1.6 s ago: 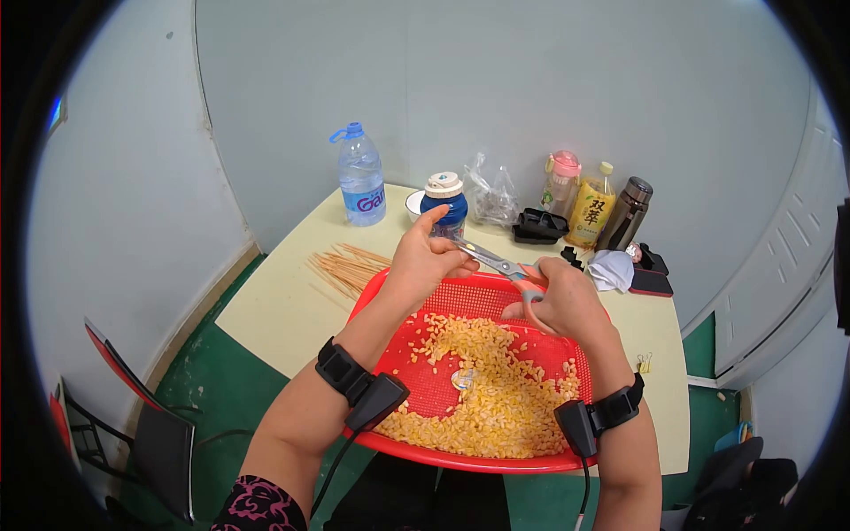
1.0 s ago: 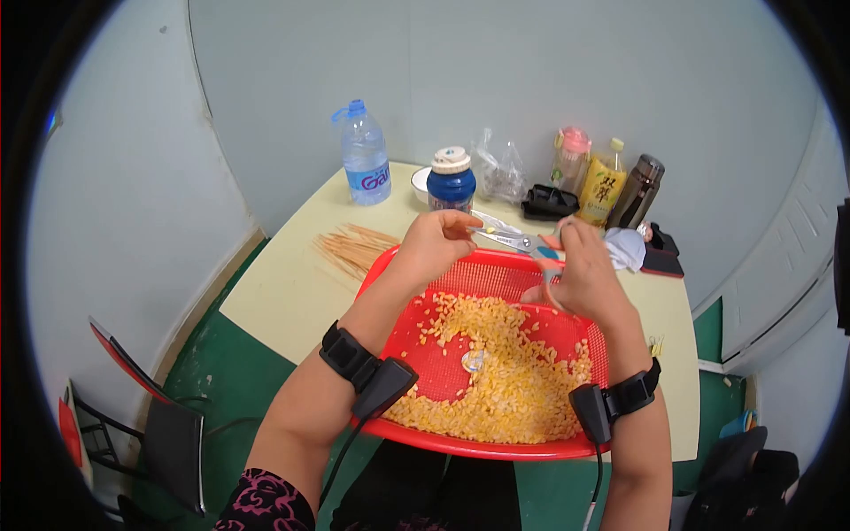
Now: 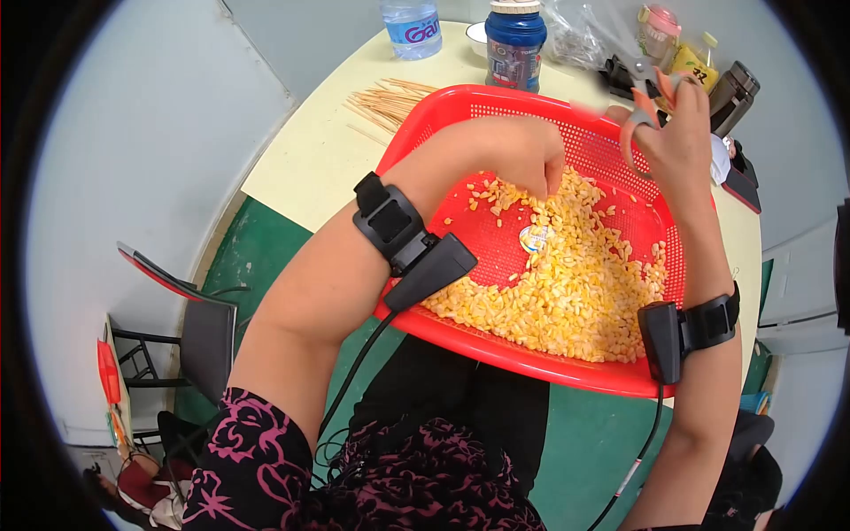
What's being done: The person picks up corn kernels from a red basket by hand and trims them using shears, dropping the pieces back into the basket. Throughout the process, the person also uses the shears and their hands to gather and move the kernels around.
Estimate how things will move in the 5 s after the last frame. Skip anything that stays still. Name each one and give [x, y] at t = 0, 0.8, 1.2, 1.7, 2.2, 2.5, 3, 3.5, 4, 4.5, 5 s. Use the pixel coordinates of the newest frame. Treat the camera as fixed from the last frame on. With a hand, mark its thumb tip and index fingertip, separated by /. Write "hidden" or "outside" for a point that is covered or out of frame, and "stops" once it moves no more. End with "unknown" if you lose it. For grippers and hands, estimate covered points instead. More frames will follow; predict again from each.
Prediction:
orange and grey handled shears: [643, 77] [622, 89] [617, 78] [633, 78] [621, 96] [618, 98] [617, 96] [619, 90] [626, 104] [619, 122] [627, 118]
yellow corn kernel: hidden hidden hidden hidden [558, 29] [556, 28] [560, 39] [565, 46] hidden hidden hidden
left hand: [537, 195]/[544, 189] [449, 269]/[440, 258] [486, 267]/[486, 257] [571, 123]/[566, 118] [554, 35]/[550, 21] [564, 41]/[549, 14] [562, 42]/[520, 5] [560, 47]/[515, 2] [527, 59]/[540, 51] [582, 95]/[551, 58] [531, 73]/[528, 67]
right hand: [624, 108]/[657, 79] [608, 110]/[654, 85] [608, 115]/[651, 92] [615, 108]/[662, 75] [604, 147]/[642, 123] [599, 149]/[634, 117] [601, 143]/[645, 125] [613, 137]/[660, 134] [625, 159]/[663, 111] [641, 143]/[658, 104] [642, 144]/[665, 111]

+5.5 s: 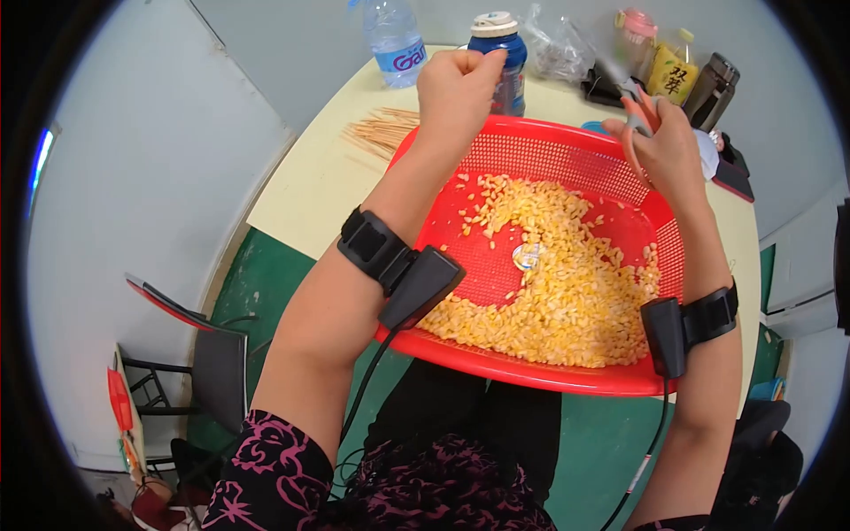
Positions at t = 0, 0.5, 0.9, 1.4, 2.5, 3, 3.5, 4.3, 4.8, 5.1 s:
orange and grey handled shears: [631, 93] [616, 94] [607, 102] [601, 104] [595, 106] [592, 110] [587, 103] [580, 109] stops
yellow corn kernel: hidden hidden hidden hidden hidden [489, 257] [529, 61] stops
left hand: [508, 55]/[496, 70] [558, 97]/[553, 96] [407, 316]/[425, 292] [448, 281]/[463, 278] [475, 259]/[476, 249] [477, 262]/[487, 258] [527, 62]/[515, 45] [521, 71]/[499, 48] stops
right hand: [618, 123]/[650, 131] [596, 123]/[633, 132] [587, 133]/[628, 131] [583, 138]/[623, 131] [585, 142]/[621, 133] [586, 144]/[622, 134] [563, 147]/[602, 131] [562, 162]/[609, 130] [562, 162]/[612, 138] [570, 160]/[620, 143]

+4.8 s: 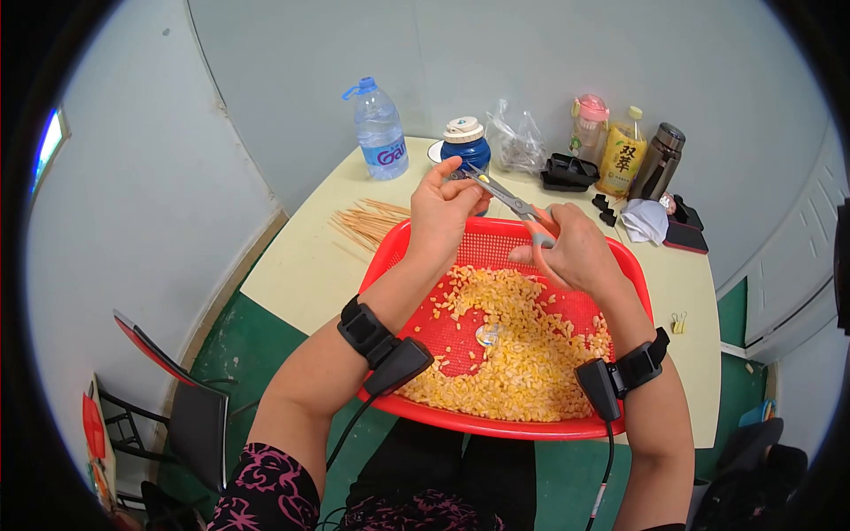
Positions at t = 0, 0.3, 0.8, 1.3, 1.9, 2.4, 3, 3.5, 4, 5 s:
orange and grey handled shears: [525, 211] [527, 211] [546, 200] [566, 187] [548, 199] [549, 195] [527, 211] stops
yellow corn kernel: hidden hidden hidden hidden hidden [519, 261] [481, 182] stops
left hand: [478, 184]/[462, 163] [480, 186]/[462, 164] [480, 201]/[480, 195] [483, 204]/[482, 198] [470, 356]/[470, 353] [512, 262]/[516, 257] [478, 188]/[469, 170] [478, 188]/[459, 167] stops
right hand: [509, 258]/[554, 231] [516, 256]/[560, 235] [526, 246]/[567, 214] [541, 218]/[578, 193] [530, 231]/[570, 209] [528, 234]/[562, 207] [512, 260]/[552, 219] [513, 249]/[553, 218] [510, 254]/[553, 220] [529, 241]/[564, 216]

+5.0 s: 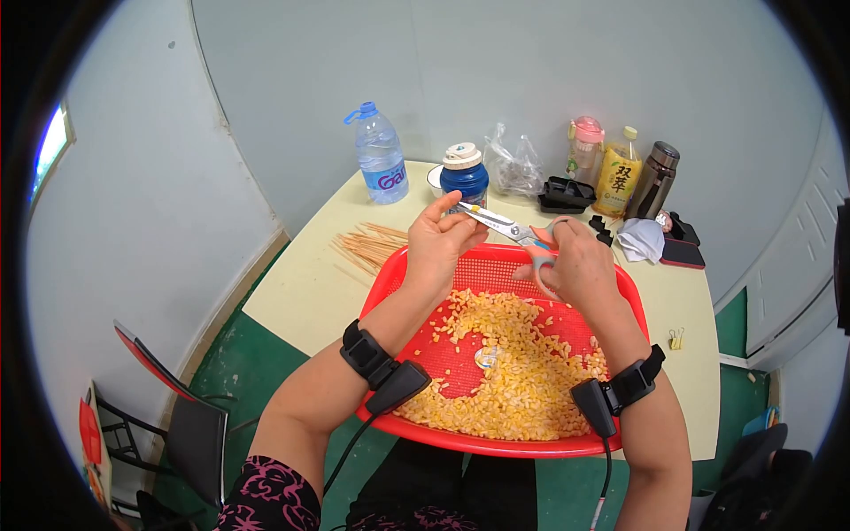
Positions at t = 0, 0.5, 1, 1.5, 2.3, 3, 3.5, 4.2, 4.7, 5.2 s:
orange and grey handled shears: [523, 235] [536, 229] [549, 216] [548, 213] [549, 215] [543, 215] [543, 217] [562, 255] [707, 350] [640, 356]
left hand: [473, 218]/[460, 196] [465, 220]/[470, 210] [457, 200]/[453, 196] [469, 209]/[468, 207] [468, 383]/[458, 371] [454, 380]/[447, 377] [453, 357]/[459, 358] [503, 345]/[522, 336] [491, 378]/[515, 349] [495, 442]/[516, 424]
right hand: [526, 266]/[560, 241] [539, 261]/[565, 217] [543, 245]/[571, 209] [525, 244]/[567, 215] [533, 241]/[571, 223] [532, 239]/[568, 225] [533, 240]/[568, 226] [562, 227]/[580, 208] [722, 279]/[728, 291] [631, 383]/[659, 370]

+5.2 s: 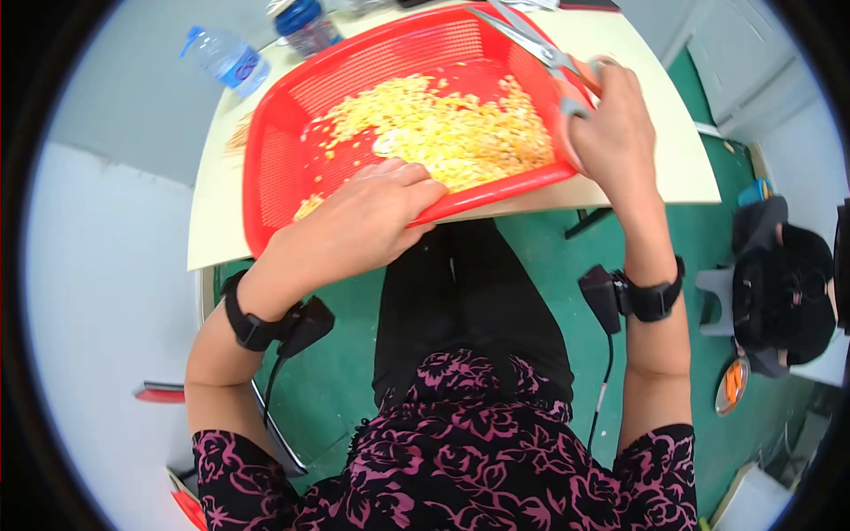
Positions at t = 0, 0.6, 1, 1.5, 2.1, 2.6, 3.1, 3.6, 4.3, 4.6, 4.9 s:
orange and grey handled shears: [555, 60] [687, 145] [690, 179] [676, 175] [621, 53] [544, 61] [436, 83] [403, 56] [370, 75] [369, 67] [363, 47]
left hand: [420, 228]/[435, 194] [478, 309]/[505, 278] [387, 315]/[390, 279] [298, 311]/[286, 281] [251, 192]/[244, 169] [279, 197]/[287, 165] [294, 199]/[300, 188] [302, 160]/[305, 152] [310, 196]/[313, 189] [310, 179]/[315, 174] [270, 59]/[287, 48]
right hand: [563, 96]/[593, 72] [648, 144]/[659, 143] [650, 180]/[665, 179] [633, 181]/[655, 173] [581, 80]/[625, 64] [540, 84]/[559, 51] [466, 94]/[472, 58] [427, 71]/[442, 39] [392, 84]/[412, 58] [384, 88]/[410, 59] [367, 76]/[408, 55]

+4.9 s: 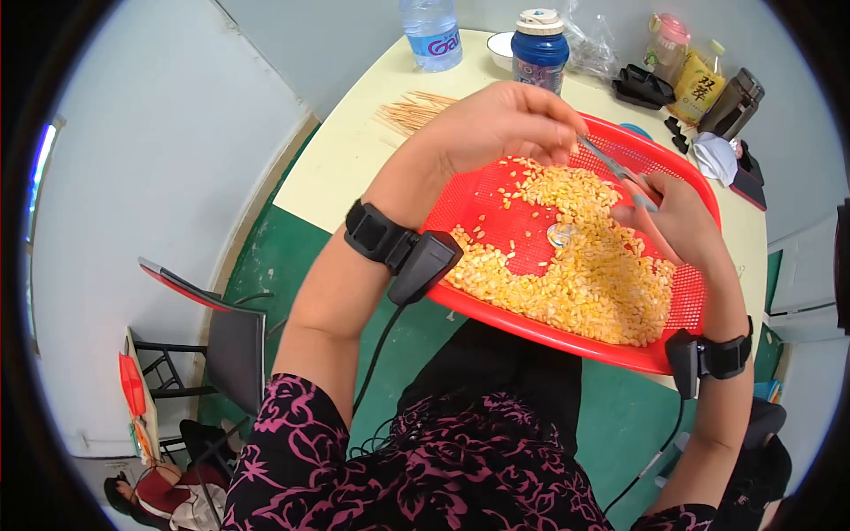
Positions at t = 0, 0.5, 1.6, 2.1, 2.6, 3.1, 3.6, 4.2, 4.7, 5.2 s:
orange and grey handled shears: [623, 174] [628, 199] [631, 186] [629, 182] [628, 181] [647, 186] [630, 173] [642, 166] [636, 176] [636, 180]
yellow corn kernel: [575, 147] [554, 127] [576, 134] [581, 137] [580, 140] hidden hidden hidden hidden hidden
left hand: [566, 131]/[583, 131] [546, 125]/[552, 123] [562, 137]/[569, 125] [568, 139]/[574, 130] [568, 143]/[571, 134] [557, 170]/[561, 161] [479, 256]/[477, 248] [569, 125]/[572, 129] [580, 120]/[591, 122] [582, 122]/[592, 124]
right hand: [617, 211]/[646, 207] [613, 240]/[644, 227] [624, 227]/[661, 215] [626, 224]/[661, 211] [629, 224]/[661, 218] [636, 230]/[678, 221] [611, 227]/[656, 205] [611, 223]/[653, 197] [605, 243]/[660, 200] [609, 248]/[659, 200]

